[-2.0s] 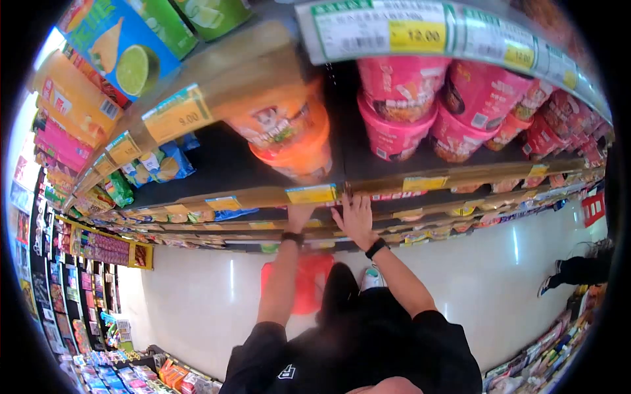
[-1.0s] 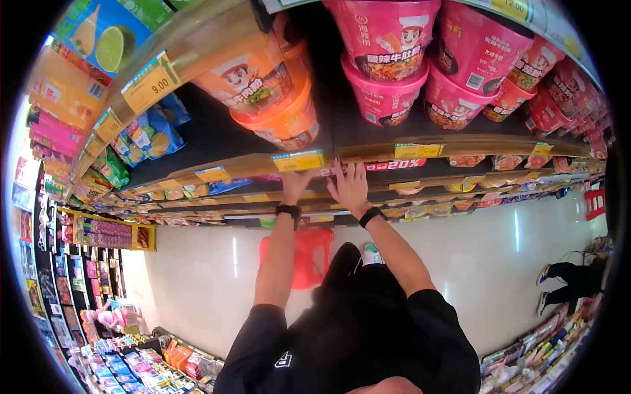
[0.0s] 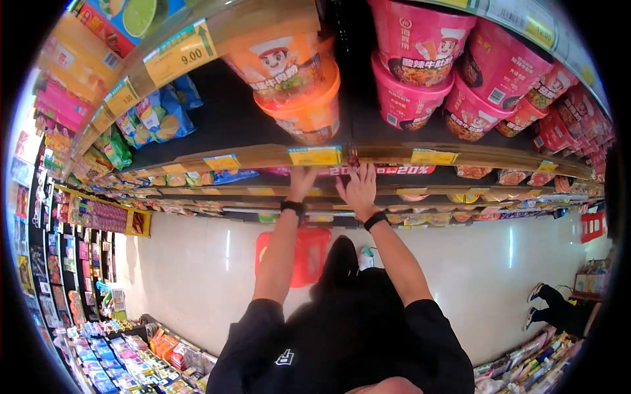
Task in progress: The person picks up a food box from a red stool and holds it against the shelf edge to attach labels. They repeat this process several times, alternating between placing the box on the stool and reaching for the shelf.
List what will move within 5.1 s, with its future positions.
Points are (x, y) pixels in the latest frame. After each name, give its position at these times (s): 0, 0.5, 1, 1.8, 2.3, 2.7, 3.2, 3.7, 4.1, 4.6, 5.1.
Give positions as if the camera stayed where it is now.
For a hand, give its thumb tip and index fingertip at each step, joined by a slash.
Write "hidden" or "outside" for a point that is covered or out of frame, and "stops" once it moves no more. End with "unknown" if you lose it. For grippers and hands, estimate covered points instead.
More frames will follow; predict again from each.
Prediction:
black and red spicy chicken rice box: (334, 170) (336, 171) (337, 171) (334, 183) (312, 239) (295, 256) (276, 260) (275, 260) (274, 259) (261, 266) (261, 266)
left hand: (316, 161)/(312, 154) (317, 162)/(315, 157) (319, 163)/(314, 155) (312, 220)/(299, 195) (291, 269)/(290, 256) (282, 278)/(275, 270) (269, 281)/(267, 277) (267, 282)/(264, 278) (274, 282)/(272, 283) (300, 277)/(298, 277) (335, 228)/(325, 216)
right hand: (338, 178)/(348, 162) (339, 179)/(348, 162) (338, 179)/(354, 161) (355, 194)/(374, 172) (324, 236)/(330, 213) (294, 253)/(291, 241) (274, 254)/(273, 247) (279, 255)/(275, 245) (285, 255)/(285, 245) (305, 250)/(299, 241) (344, 220)/(337, 214)

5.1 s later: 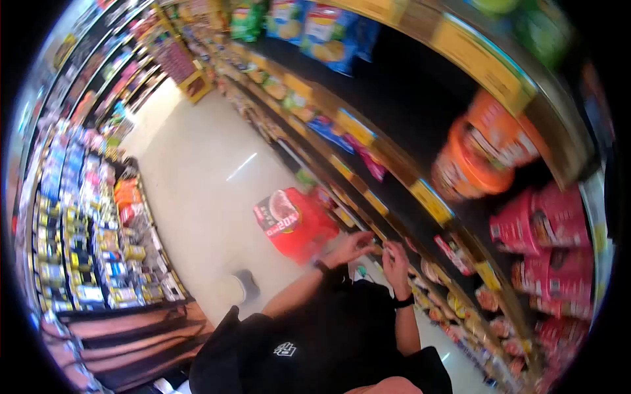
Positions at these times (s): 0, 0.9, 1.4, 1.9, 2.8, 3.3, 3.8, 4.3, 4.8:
black and red spicy chicken rice box: (454, 254) (447, 253) (445, 253) (440, 268) (303, 231) (265, 207) stops
left hand: (373, 250)/(372, 234) (433, 229)/(435, 219) (439, 240)/(441, 230) (421, 268)/(429, 243) (280, 244)/(276, 236) (256, 216)/(249, 209) (257, 215)/(256, 215) (256, 212)/(259, 215) (256, 212)/(253, 218)
right hand: (387, 252)/(386, 244) (458, 263)/(468, 263) (460, 263)/(469, 264) (448, 291)/(462, 277) (316, 234)/(319, 221) (274, 213)/(281, 197) (275, 210)/(282, 197) (277, 208)/(283, 203) (295, 207)/(301, 199)

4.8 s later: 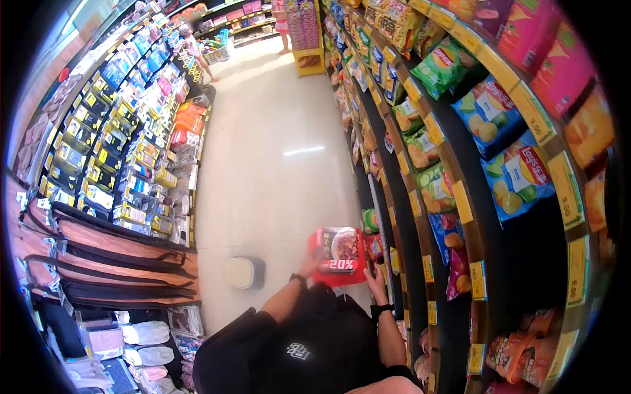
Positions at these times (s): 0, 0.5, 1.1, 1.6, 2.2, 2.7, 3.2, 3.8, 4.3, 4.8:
black and red shredded pork rice box: hidden hidden hidden hidden hidden hidden (448, 384) outside outside outside
left hand: (327, 253)/(318, 250) (342, 286)/(318, 267) (440, 360)/(451, 346) (455, 365)/(460, 359) (459, 366)/(462, 360) (460, 359)/(463, 354) (456, 369)/(465, 360) (432, 369)/(434, 373) (424, 390)/(422, 387) (399, 382)/(396, 384)
right hand: (365, 269)/(372, 262) (399, 317)/(408, 308) (447, 374)/(456, 370) (449, 377)/(456, 373) (455, 374)/(460, 373) (452, 382)/(453, 381) outside/(455, 393) outside outside outside

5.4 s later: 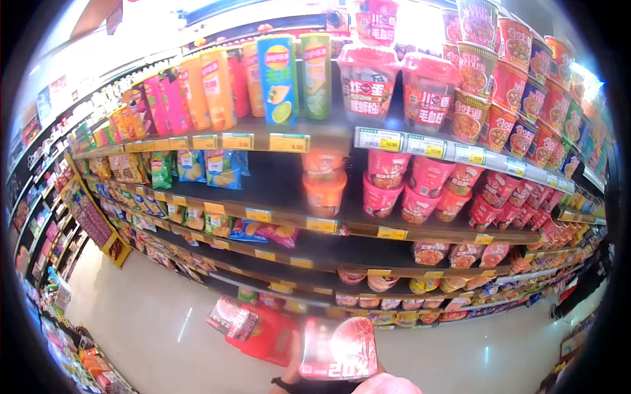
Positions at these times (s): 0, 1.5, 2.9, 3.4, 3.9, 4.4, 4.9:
black and red shredded pork rice box: (338, 349) (395, 361) (306, 332) (283, 312) (246, 305) (226, 312) (219, 312)
left hand: (298, 333)/(322, 334) (386, 384)/(387, 373) (297, 353)/(276, 316) (283, 324)/(250, 301) (248, 317)/(248, 316) (225, 326)/(229, 323) (220, 324)/(225, 323)
right hand: (348, 369)/(353, 334) (418, 391)/(413, 372) (343, 334)/(327, 325) (302, 313)/(299, 308) (261, 305)/(258, 301) (236, 308)/(233, 301) (235, 306)/(232, 297)

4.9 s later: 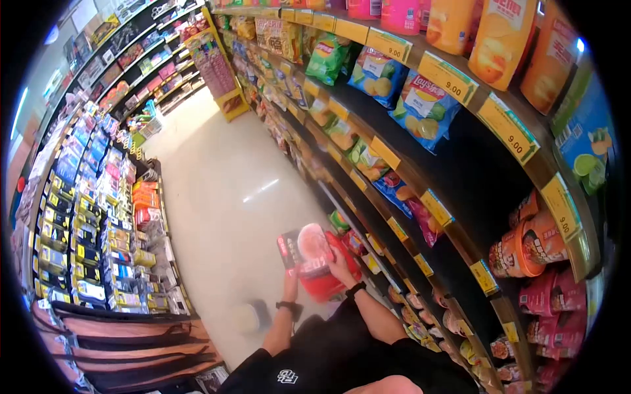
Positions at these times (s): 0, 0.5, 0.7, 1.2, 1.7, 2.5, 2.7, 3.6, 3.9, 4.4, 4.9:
left hand: (297, 265)/(303, 264) (295, 265)/(298, 266) (295, 263)/(294, 258) (294, 264)/(278, 258) (455, 271)/(458, 258) (454, 274)/(451, 262) (450, 272)/(446, 255) (446, 277)/(435, 262) (449, 268)/(447, 259) (454, 274)/(443, 261) (449, 270)/(447, 256)
right hand: (326, 256)/(329, 244) (332, 262)/(335, 251) (365, 269)/(368, 258) (449, 301)/(453, 295) (469, 288)/(474, 286) (462, 291)/(469, 293) (460, 290)/(469, 292) (457, 292)/(467, 295) (466, 289)/(471, 295) (472, 291)/(470, 296) (471, 292)/(468, 298)

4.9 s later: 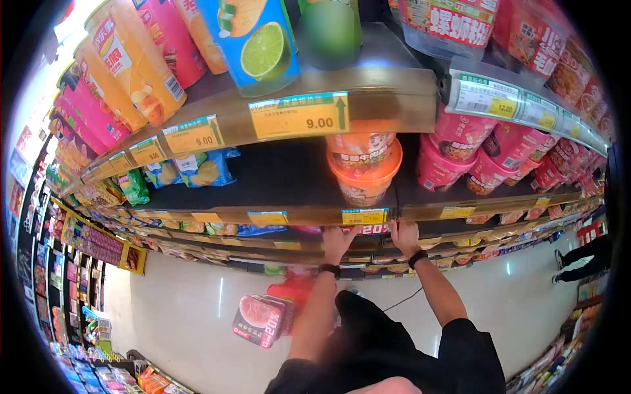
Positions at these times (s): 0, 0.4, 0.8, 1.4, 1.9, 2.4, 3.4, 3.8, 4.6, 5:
black and red shredded pork rice box: (372, 230) (372, 228) (365, 228) (343, 268) (257, 318) (252, 324) (251, 323) (249, 324) (281, 298) (361, 258)
left hand: (356, 227)/(345, 220) (355, 227)/(345, 224) (358, 230)/(346, 217) (338, 297)/(314, 270) (259, 337)/(249, 331) (252, 345)/(250, 339) (253, 342)/(257, 338) (250, 342)/(239, 337) (286, 324)/(262, 317) (349, 288)/(330, 264)
right hand: (391, 222)/(396, 226) (390, 222)/(394, 220) (391, 217)/(395, 220) (380, 271)/(384, 271) (284, 316)/(292, 311) (278, 319)/(278, 310) (272, 326)/(271, 326) (268, 328)/(264, 319) (308, 311)/(302, 294) (379, 279)/(385, 261)

